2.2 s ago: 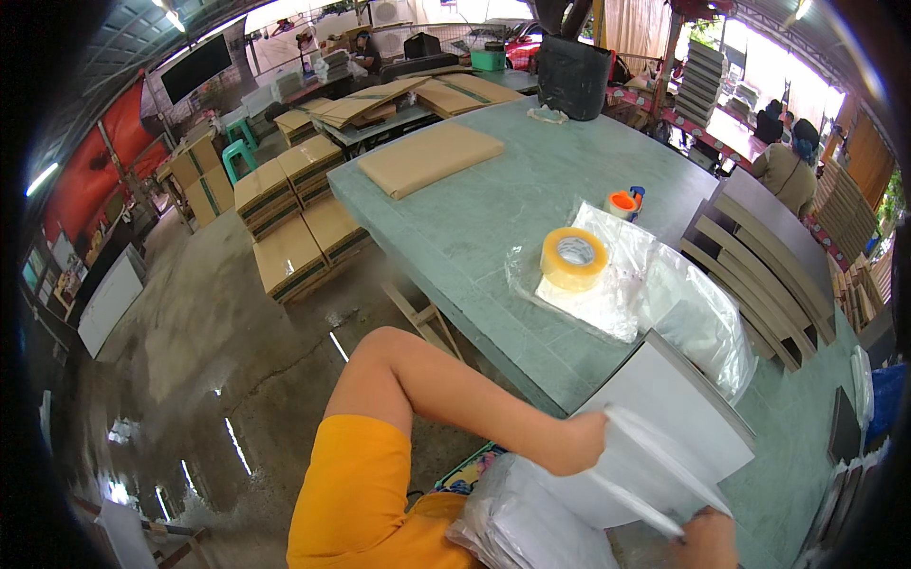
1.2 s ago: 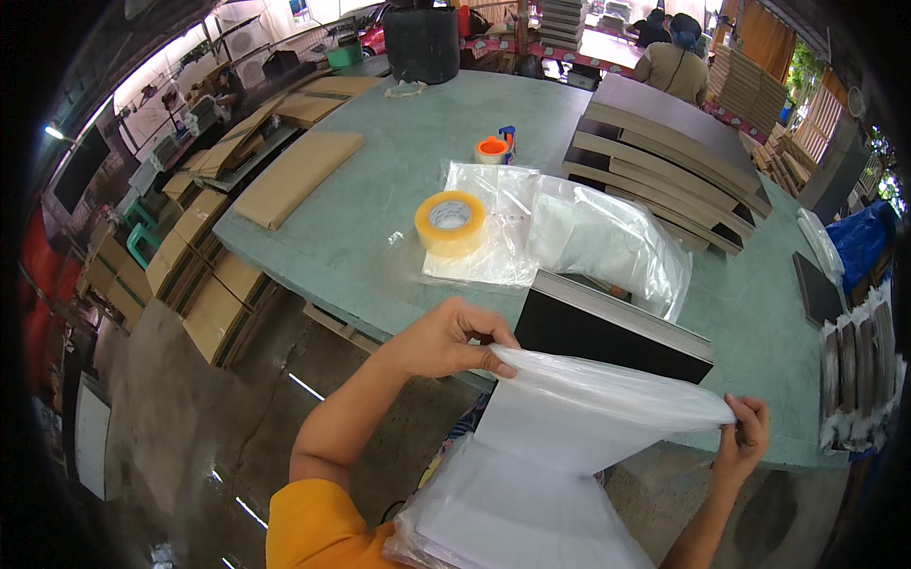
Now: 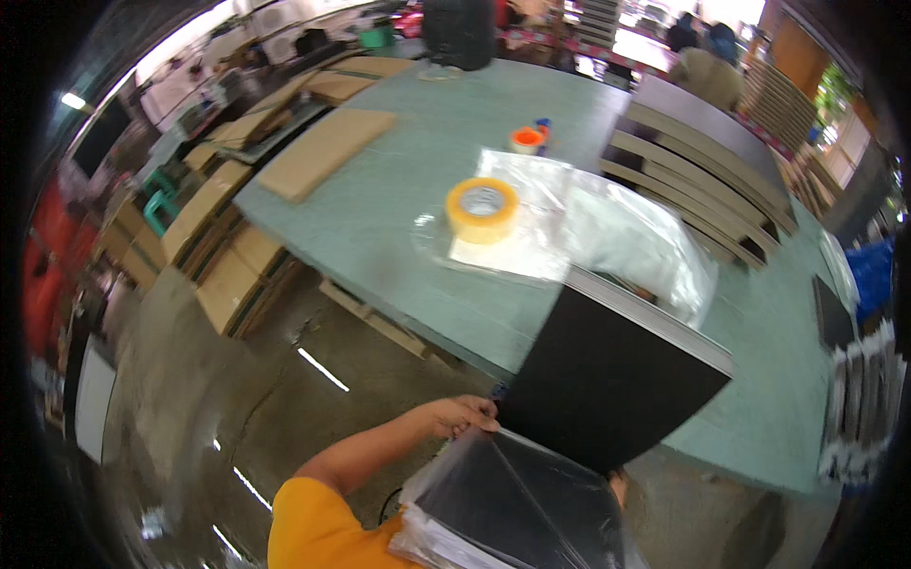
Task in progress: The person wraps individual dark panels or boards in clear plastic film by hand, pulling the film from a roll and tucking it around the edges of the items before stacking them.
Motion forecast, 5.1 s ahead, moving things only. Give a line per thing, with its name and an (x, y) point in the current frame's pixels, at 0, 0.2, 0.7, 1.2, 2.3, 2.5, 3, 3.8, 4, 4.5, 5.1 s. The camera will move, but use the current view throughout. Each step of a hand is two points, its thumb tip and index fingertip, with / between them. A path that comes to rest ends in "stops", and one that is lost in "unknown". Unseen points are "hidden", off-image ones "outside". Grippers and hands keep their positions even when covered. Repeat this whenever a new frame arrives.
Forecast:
black and white panel: (520, 505) (517, 499) (531, 507) (544, 499) (557, 507) (552, 502) (538, 503) (514, 504) (510, 505) (554, 501) (554, 501)
clear plastic bag: (520, 501) (523, 495) (528, 511) (535, 500) (554, 514) (550, 512) (535, 510) (512, 506) (508, 508) (549, 505) (549, 505)
bunch of clear plastic bags: (633, 239) (633, 239) (633, 239) (633, 239) (622, 230) (622, 222) (648, 255) (668, 269) (671, 261) (675, 255) (638, 244)
left hand: (496, 425)/(491, 422) (492, 436)/(487, 417) (519, 488)/(539, 483) (510, 461)/(503, 445) (684, 295)/(683, 283) (700, 256)/(701, 246) (685, 217)/(678, 206) (703, 232)/(696, 221) (641, 296)/(664, 285) (693, 275)/(683, 260) (397, 131)/(395, 131)
right hand: (609, 469)/(610, 460) (602, 482)/(607, 470) (649, 552)/(587, 546) (582, 501)/(592, 485) (546, 491)/(534, 478) (542, 487)/(534, 472) unknown

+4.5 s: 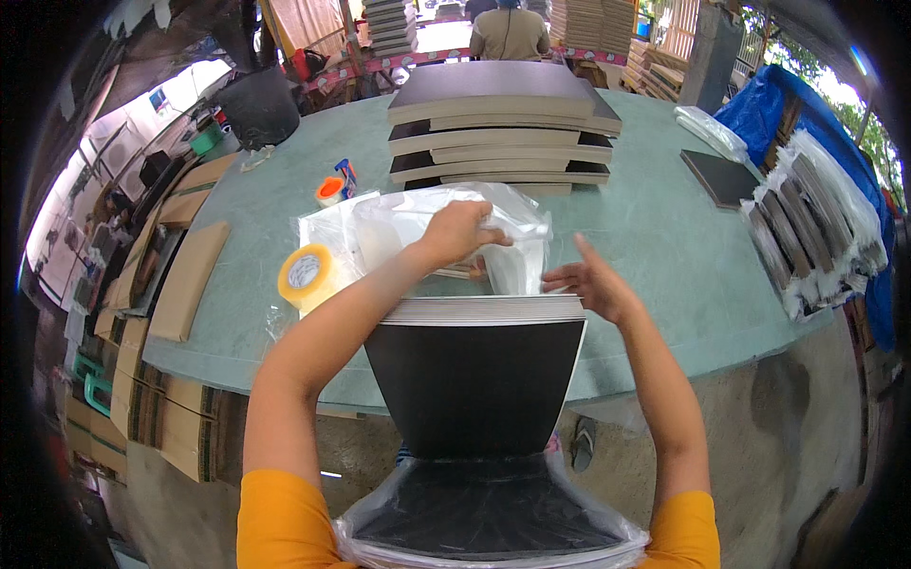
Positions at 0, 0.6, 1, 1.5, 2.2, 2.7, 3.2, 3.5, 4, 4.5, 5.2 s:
black and white panel: (481, 509) (481, 509) (481, 509) (481, 509) (481, 509) (481, 509) (481, 509) (481, 509) (481, 509) (467, 506) (486, 535)
clear plastic bag: (481, 512) (481, 512) (481, 512) (481, 512) (481, 512) (481, 512) (481, 512) (481, 512) (481, 512) (464, 513) (485, 540)
bunch of clear plastic bags: (477, 228) (443, 236) (474, 246) (455, 227) (447, 223) (442, 233) (465, 234) (480, 234) (394, 145) (262, 154) (487, 418)
left hand: (500, 237)/(485, 229) (209, 254)/(210, 254) (451, 212)/(452, 198) (520, 239)/(508, 234) (372, 201)/(375, 198) (388, 204)/(394, 190) (482, 195)/(475, 191) (499, 223)/(491, 181) (334, 95)/(346, 94) (205, 106)/(213, 99) (465, 423)/(467, 419)
right hand: (572, 243)/(556, 274) (534, 226)/(525, 264) (542, 250)/(545, 245) (531, 240)/(531, 244) (572, 201)/(574, 206) (526, 229)/(533, 240) (540, 183)/(521, 197) (528, 194)/(517, 200) (606, 182)/(616, 172) (495, 519)/(480, 502) (628, 360)/(563, 372)

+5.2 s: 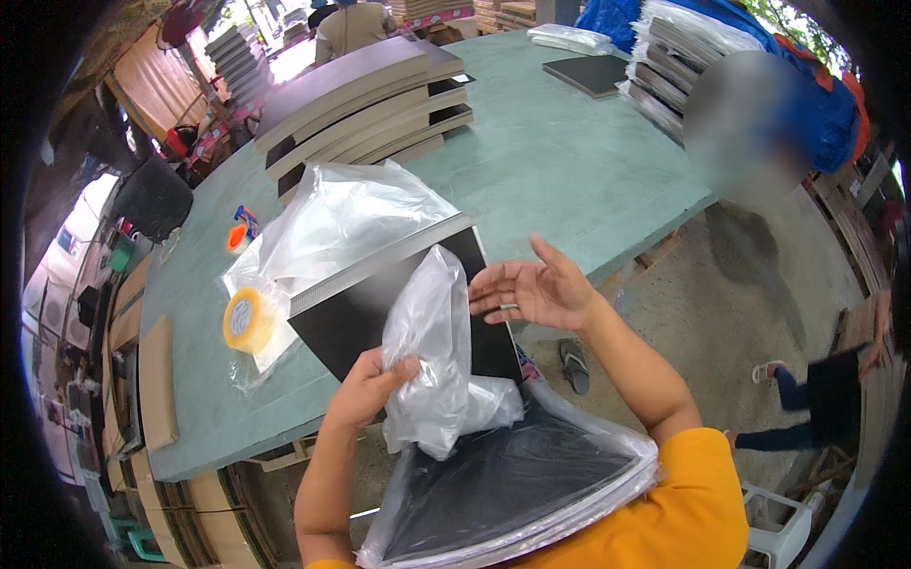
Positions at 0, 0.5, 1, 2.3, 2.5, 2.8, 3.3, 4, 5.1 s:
black and white panel: (367, 320) (367, 320) (367, 320) (367, 320) (367, 320) (367, 320) (367, 320) (367, 320) (395, 355)
bunch of clear plastic bags: (434, 356) (376, 349) (394, 389) (415, 349) (418, 367) (388, 408) (332, 384) (334, 439) (318, 438)
clear plastic bag: hidden hidden hidden hidden hidden hidden hidden (462, 408) (381, 315)
left hand: (417, 368)/(421, 366) (337, 332)/(360, 333) (379, 370)/(387, 366) (377, 377)/(380, 368) (243, 461)/(240, 450) (372, 359)/(371, 359) (320, 367)/(304, 360) (361, 402)/(374, 391) (280, 364)/(269, 316)
right hand: (530, 242)/(478, 280) (445, 303)/(434, 302) (449, 333)/(438, 327) (489, 254)/(465, 267) (551, 255)/(530, 259) (428, 321)/(425, 329) (437, 356)/(444, 349) (507, 372)/(503, 430) (496, 255)/(449, 219)

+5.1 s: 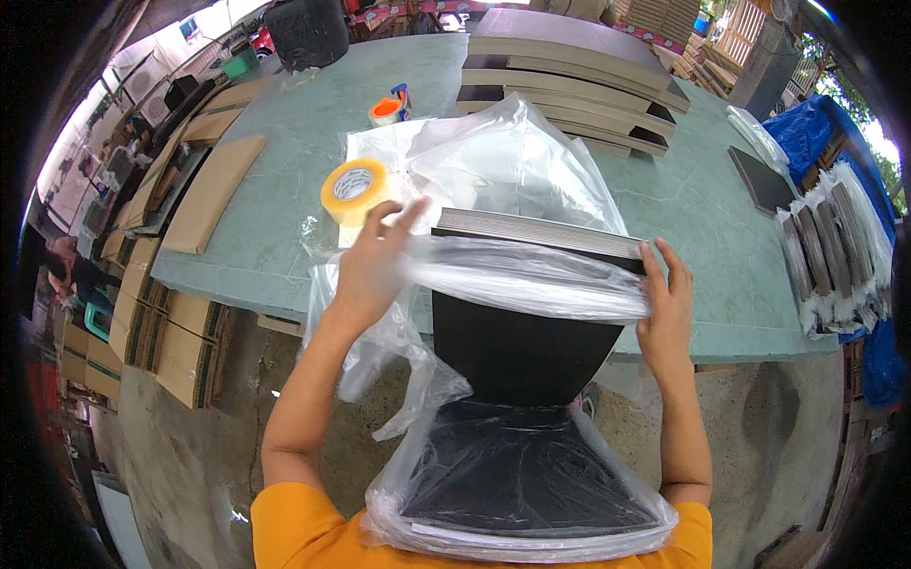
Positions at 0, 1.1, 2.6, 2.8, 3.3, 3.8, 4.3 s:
black and white panel: (524, 327) (509, 491) (523, 480) stops
bunch of clear plastic bags: (384, 356) (382, 384) (496, 362) (502, 369) (484, 370) (439, 349) (435, 352)
clear plastic bag: (527, 280) (511, 497) (524, 487) stops
left hand: (389, 258)/(414, 207) (447, 397)/(449, 387) (468, 302)/(471, 302) (471, 308)/(470, 311) (569, 400)/(557, 389) (558, 428)/(558, 401) (525, 357)/(544, 346)
right hand: (656, 299)/(649, 246) (582, 411)/(579, 407) (564, 436)/(543, 395) (559, 402)/(556, 371) (575, 363)/(585, 382) (619, 368)/(621, 355) (537, 456)/(512, 424)

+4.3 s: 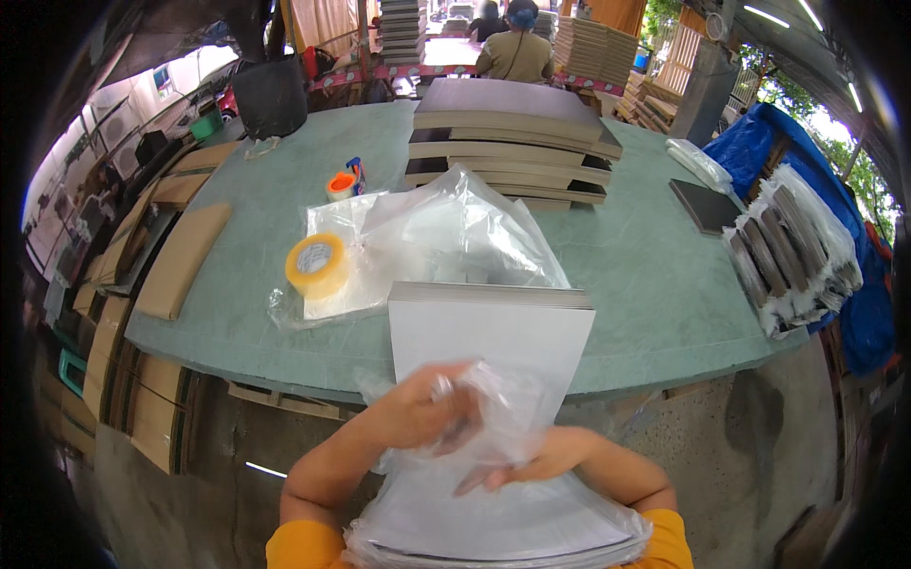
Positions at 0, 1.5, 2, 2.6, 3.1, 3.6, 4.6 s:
black and white panel: (491, 349) (481, 372) (491, 518) (470, 502) (483, 509) stops
bunch of clear plastic bags: (391, 405) (351, 408) (333, 452) (363, 438) (470, 385) (507, 381) (499, 409)
clear plastic bag: (501, 420) (487, 349) (492, 527) (471, 508) (484, 515) stops
left hand: (470, 403)/(488, 393) (358, 345)/(393, 300) (406, 446)/(401, 444) (430, 546)/(452, 539) (491, 388)/(486, 340) (494, 396)/(499, 365) (477, 413)/(457, 407)
right hand: (501, 492)/(474, 467) (614, 356)/(596, 318) (547, 446)/(541, 440) (519, 543)/(488, 521) (490, 412)/(491, 402) (513, 400)/(498, 378) (530, 407)/(523, 404)

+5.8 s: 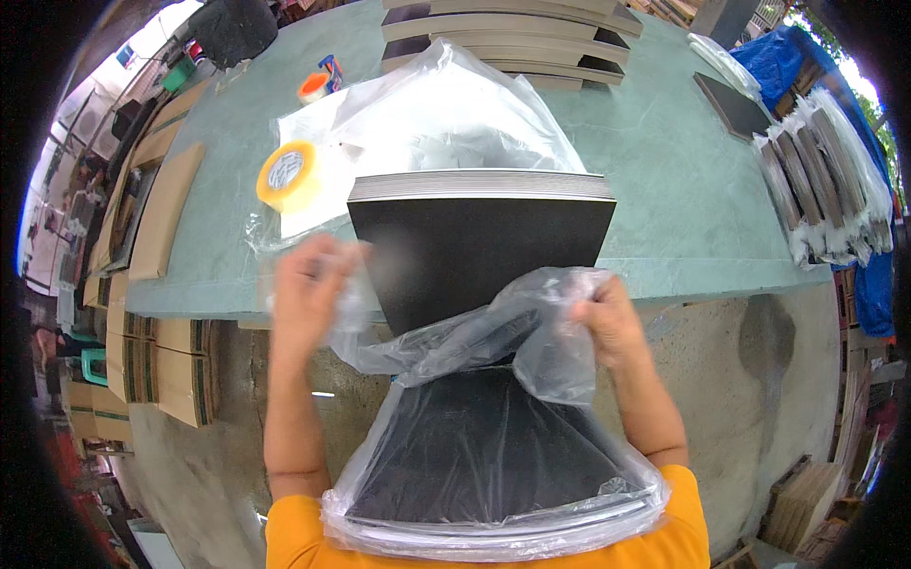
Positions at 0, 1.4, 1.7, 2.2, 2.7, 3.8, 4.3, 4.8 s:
black and white panel: (477, 256) (477, 256) (477, 256) (477, 256) (477, 313) (476, 439) (486, 454) (486, 454)
bunch of clear plastic bags: (470, 334) (372, 342) (374, 340) (372, 346) (369, 353) (335, 379) (491, 324) (480, 325)
clear plastic bag: hidden (519, 361) (544, 328) (520, 317) (490, 275) (476, 448) (488, 463) (488, 463)
left hand: (360, 258)/(356, 270) (436, 450)/(444, 423) (442, 414)/(446, 397) (391, 403)/(387, 386) (330, 273)/(353, 228) (441, 519)/(454, 511) (529, 291)/(523, 232) (466, 312)/(455, 279)
right hand: (579, 299)/(566, 300) (591, 363)/(580, 343) (609, 302)/(593, 277) (655, 247)/(657, 231) (654, 289)/(643, 247) (570, 509)/(511, 504) (492, 336)/(490, 301) (534, 330)/(523, 297)

